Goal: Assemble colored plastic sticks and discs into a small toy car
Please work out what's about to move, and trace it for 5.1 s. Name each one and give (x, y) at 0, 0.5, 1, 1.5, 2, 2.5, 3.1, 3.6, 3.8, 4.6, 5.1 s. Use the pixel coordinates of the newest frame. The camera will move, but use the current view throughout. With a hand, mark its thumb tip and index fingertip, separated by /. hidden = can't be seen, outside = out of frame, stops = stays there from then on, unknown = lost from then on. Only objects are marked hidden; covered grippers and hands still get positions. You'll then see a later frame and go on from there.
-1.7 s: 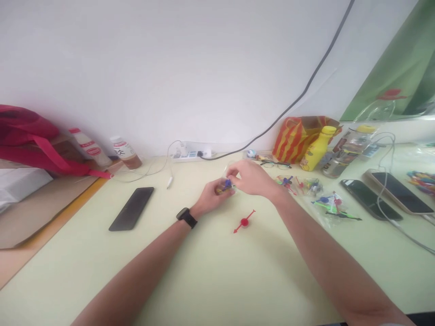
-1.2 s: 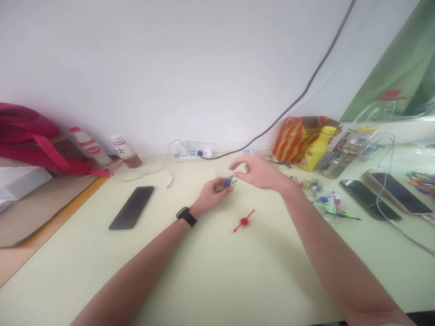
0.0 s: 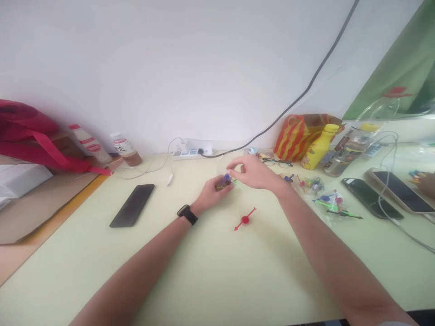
red plastic stick with disc: (245, 219) (245, 219) (245, 219) (235, 198) (245, 151) (227, 172) (223, 180) (222, 178) (222, 177) (221, 174) (222, 177)
left hand: (234, 186)/(232, 185) (234, 187)/(234, 185) (233, 189)/(230, 177) (232, 185)/(228, 177) (234, 193)/(232, 181) (235, 189)/(233, 184) (234, 186)/(232, 187) (225, 172)/(235, 172) (225, 172)/(236, 175) (222, 162)/(230, 161) (223, 161)/(232, 162)
right hand: (230, 172)/(227, 174) (224, 176)/(231, 184) (246, 211)/(246, 205) (243, 193)/(246, 198) (255, 150)/(250, 153) (234, 165)/(229, 165) (229, 171)/(226, 175) (224, 175)/(220, 179) (225, 177)/(222, 181) (233, 167)/(229, 164) (234, 166)/(229, 156)

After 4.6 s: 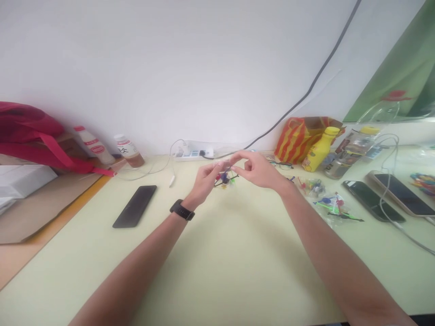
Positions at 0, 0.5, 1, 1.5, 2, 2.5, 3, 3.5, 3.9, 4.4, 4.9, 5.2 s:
blue plastic stick with disc: (225, 178) (228, 182) (229, 180) (230, 181) (231, 184) (232, 185) (232, 187) (231, 186) (231, 186) (229, 184) stops
red plastic stick with disc: (222, 176) (224, 179) (223, 179) (223, 179) (224, 180) (226, 181) (235, 166) (236, 172) (233, 172) (226, 180) stops
clear plastic bag of colored pieces: (226, 178) (228, 181) (229, 180) (230, 181) (231, 183) (232, 185) (232, 185) (232, 185) (231, 185) (230, 184) stops
left hand: (223, 163)/(231, 163) (225, 163)/(234, 164) (224, 159)/(237, 162) (223, 157)/(235, 157) (226, 159)/(238, 159) (229, 162)/(233, 180) (229, 161)/(240, 162) (228, 161)/(239, 160) (227, 160)/(239, 159) (227, 159)/(237, 156) (220, 156)/(233, 156) (223, 158)/(233, 153)
right hand: (234, 169)/(231, 166) (236, 168)/(231, 158) (235, 163)/(229, 153) (232, 170)/(225, 158) (235, 172)/(226, 159) (232, 171)/(227, 167) (241, 157)/(242, 156) (246, 162)/(241, 161) (248, 161)/(243, 164) (237, 172)/(233, 175) (239, 165)/(238, 162) (229, 172)/(228, 165)

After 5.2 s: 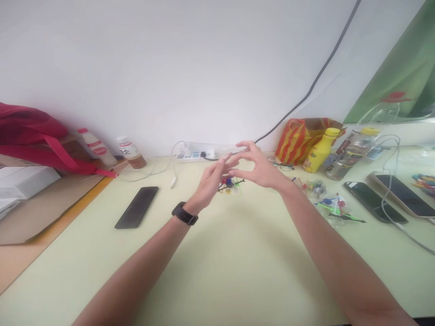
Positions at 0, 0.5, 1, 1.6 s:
red plastic stick with disc: (224, 180) (221, 181) (223, 185) (222, 189)
left hand: (224, 159)/(234, 154) (220, 157)/(232, 154) (232, 176)/(234, 173) (216, 168)/(219, 165)
right hand: (231, 173)/(229, 166) (237, 162)/(237, 163) (231, 173)/(231, 167) (239, 166)/(236, 164)

